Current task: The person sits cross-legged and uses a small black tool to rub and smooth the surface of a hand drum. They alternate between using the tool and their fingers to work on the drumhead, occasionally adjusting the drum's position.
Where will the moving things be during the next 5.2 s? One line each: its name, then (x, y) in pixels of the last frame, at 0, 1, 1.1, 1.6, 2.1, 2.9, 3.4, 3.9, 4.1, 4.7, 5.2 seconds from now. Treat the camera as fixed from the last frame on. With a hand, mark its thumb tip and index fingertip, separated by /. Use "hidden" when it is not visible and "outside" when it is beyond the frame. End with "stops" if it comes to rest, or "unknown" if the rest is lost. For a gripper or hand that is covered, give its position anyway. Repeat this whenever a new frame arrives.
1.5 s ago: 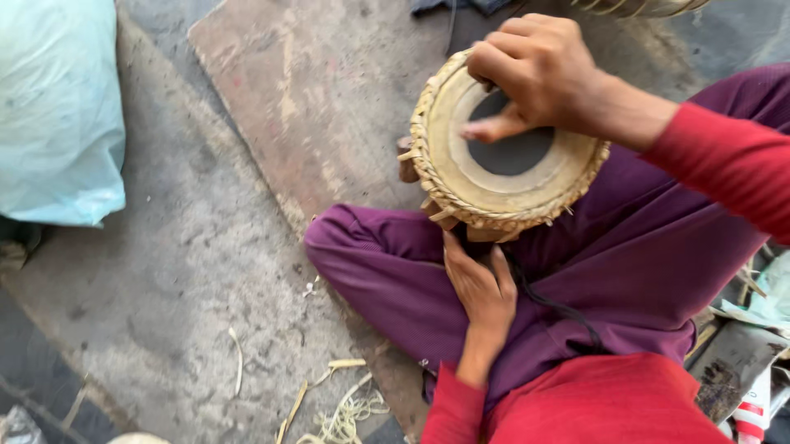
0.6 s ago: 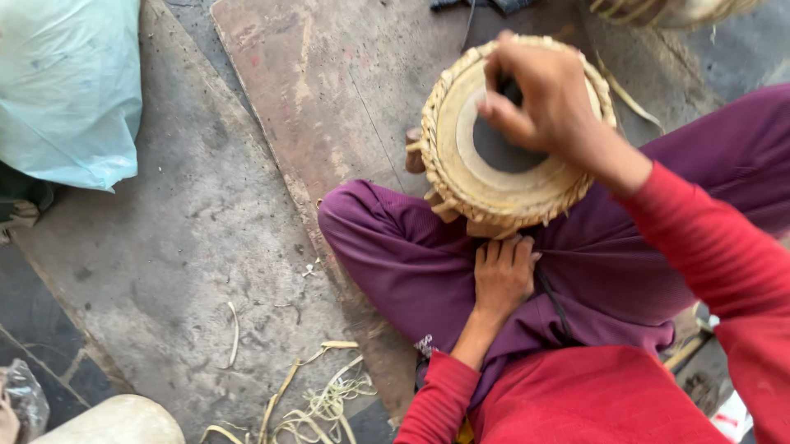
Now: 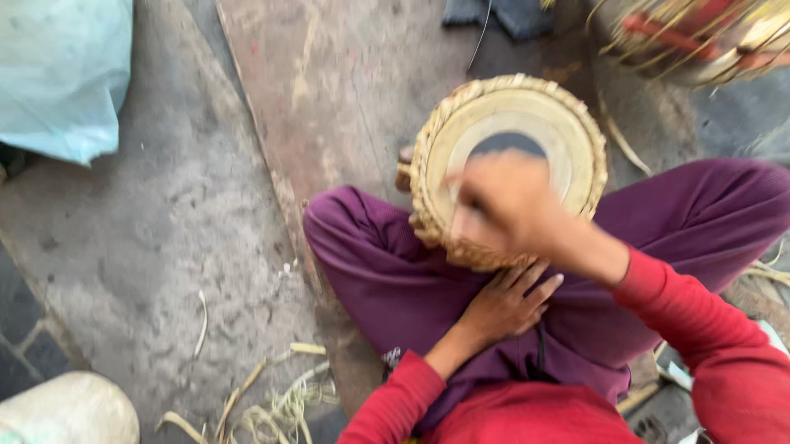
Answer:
small tabla hand drum: (509, 166) (520, 139) (524, 134) (521, 137) (511, 193) (517, 185) (506, 185) (506, 188) (507, 186) (513, 188) (497, 146)
left hand: (541, 309)/(556, 281) (475, 192)/(439, 159) (480, 192)/(441, 157) (474, 204)/(440, 194) (489, 221)/(446, 202) (502, 90)/(506, 83) (591, 174)/(604, 167) (589, 187)/(599, 182) (572, 168)/(579, 162) (563, 106)/(567, 99) (614, 138)/(617, 133)
right hand: (459, 210)/(455, 182) (481, 165)/(497, 128) (476, 171)/(490, 136) (466, 166)/(484, 136) (490, 124)/(491, 108) (642, 147)/(593, 114) (622, 128)/(579, 120) (613, 125)/(581, 127) (619, 130)/(588, 132) (639, 150)/(601, 128) (639, 104)/(601, 115)

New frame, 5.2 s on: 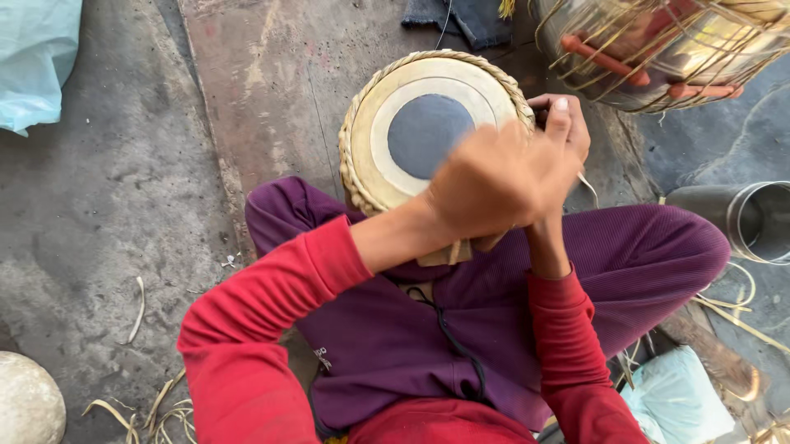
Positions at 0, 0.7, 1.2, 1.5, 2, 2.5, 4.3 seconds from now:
small tabla hand drum: (434, 148) (450, 172) (459, 170) (460, 171) (459, 171) (460, 174) (408, 159)
left hand: (533, 147)/(535, 141) (508, 166)/(506, 164) (453, 105)/(452, 102) (458, 124)/(456, 121) (494, 179)/(492, 175) (463, 127)/(461, 123) unknown
right hand: (571, 115)/(538, 124) (580, 124)/(543, 131) (583, 131)/(552, 137) (587, 132)/(553, 138) (586, 136)/(552, 141) (585, 149)/(551, 152) (507, 126)/(511, 128)

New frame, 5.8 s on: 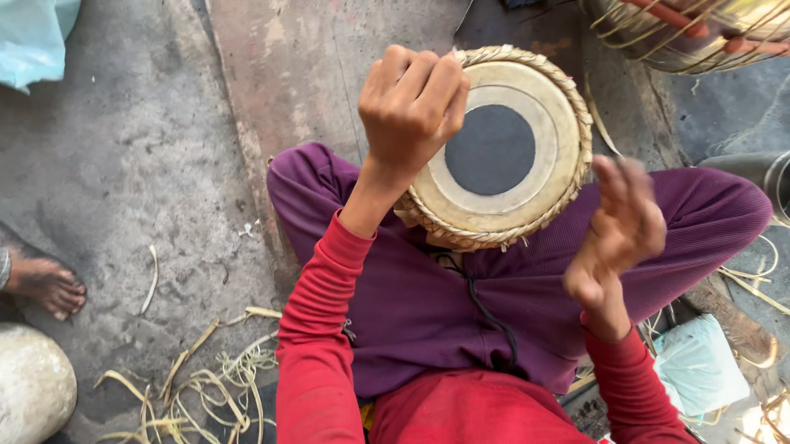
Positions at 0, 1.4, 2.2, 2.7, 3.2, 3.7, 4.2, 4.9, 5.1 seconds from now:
small tabla hand drum: (491, 150) (496, 147) (494, 147) (446, 138) (430, 125) (437, 129) (434, 128) (450, 123) (440, 123)
left hand: (452, 60)/(450, 69) (453, 59)/(451, 62) (447, 51)/(442, 59) (431, 57)/(429, 74) (473, 67)/(466, 79) (454, 5)/(448, 20) (468, 45)/(460, 57) (436, 2)/(431, 16) (437, 37)/(431, 48)
right hand: (551, 285)/(598, 203) (502, 243)/(488, 220) (604, 173)/(642, 100) (520, 133)/(521, 89) (495, 134)/(536, 87) (518, 127)/(546, 89) (530, 127)/(554, 90) (528, 123)/(572, 87) (518, 131)/(558, 97)

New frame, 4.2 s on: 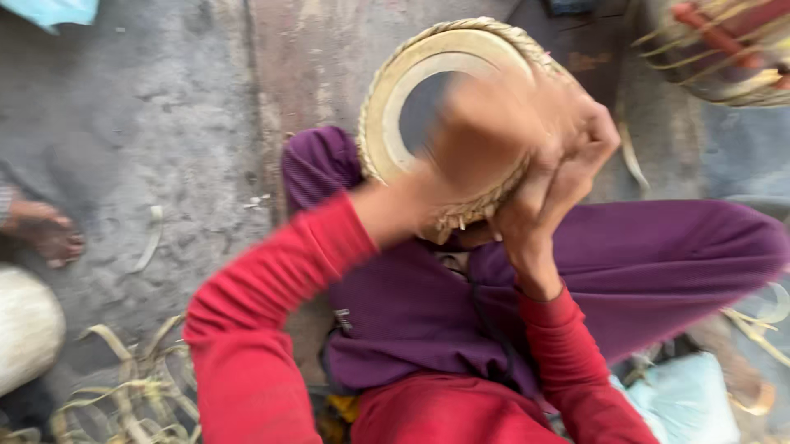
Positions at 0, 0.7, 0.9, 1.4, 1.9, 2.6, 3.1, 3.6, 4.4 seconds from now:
small tabla hand drum: (459, 126) (476, 123) (466, 122) (461, 115) (472, 127) (468, 122) (473, 128) (469, 124) (453, 106)
left hand: (506, 46)/(495, 57) outside/(471, 11) (474, 34)/(467, 44) (437, 24)/(430, 32) (425, 43)/(421, 66) unknown
right hand: (559, 138)/(589, 104) (557, 134)/(609, 103) (546, 141)/(592, 111) (549, 141)/(582, 118) (557, 137)/(577, 112) (560, 137)/(585, 112) (562, 149)/(583, 119) (552, 133)/(569, 104) (548, 119)/(570, 91)

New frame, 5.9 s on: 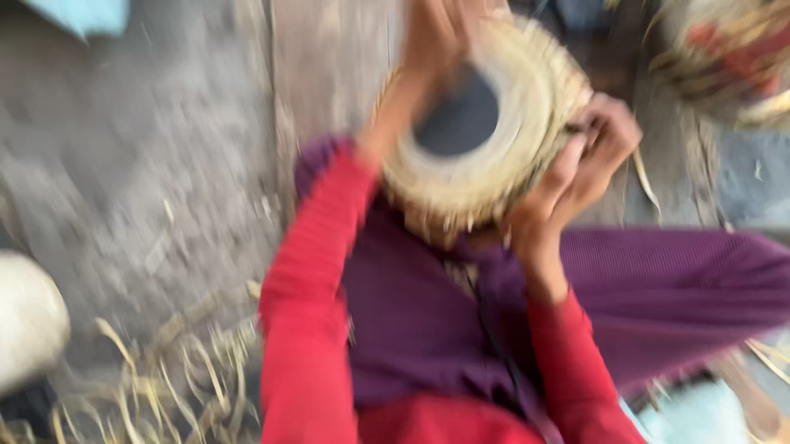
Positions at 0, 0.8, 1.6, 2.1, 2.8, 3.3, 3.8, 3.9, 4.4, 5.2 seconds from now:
small tabla hand drum: (475, 123) (474, 122) (524, 114) (512, 105) (515, 110) (505, 118) (483, 106) (487, 123) (465, 118) (471, 125)
right hand: (578, 140)/(597, 107) (574, 148)/(584, 117) (647, 105)/(648, 95) (644, 103)/(640, 88) (642, 114)/(649, 93) (623, 113)/(629, 98) (598, 123)/(608, 110) (591, 125)/(603, 107) (571, 127)/(585, 113) (564, 137)/(606, 115)

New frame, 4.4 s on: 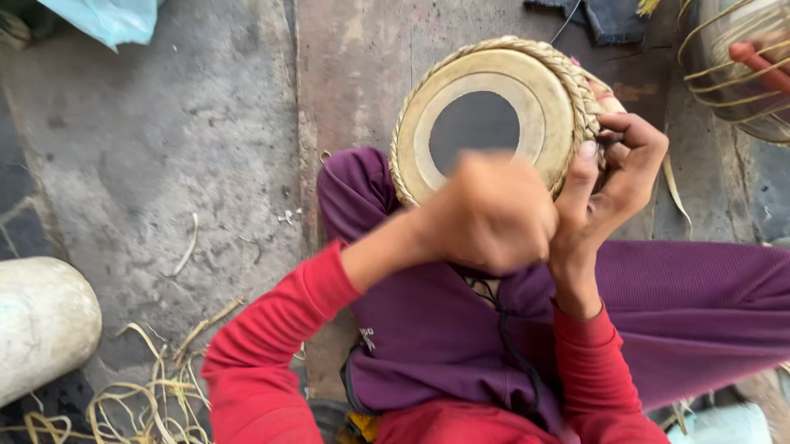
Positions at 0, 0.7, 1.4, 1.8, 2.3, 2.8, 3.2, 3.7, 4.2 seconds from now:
small tabla hand drum: (491, 138) (498, 146) (505, 157) (552, 162) (551, 170) (550, 167) (566, 145) (563, 145) (574, 130)
small black polishing stone: hidden hidden hidden hidden (596, 185) (580, 202) (509, 166) hidden hidden
right hand: (599, 149)/(614, 135) (593, 160)/(635, 138) (632, 174)/(667, 153) (681, 163)/(683, 141) (595, 156)/(657, 116) (622, 116)/(605, 95) (495, 173)/(512, 141) (571, 64)/(616, 22) (509, 129)/(526, 94)

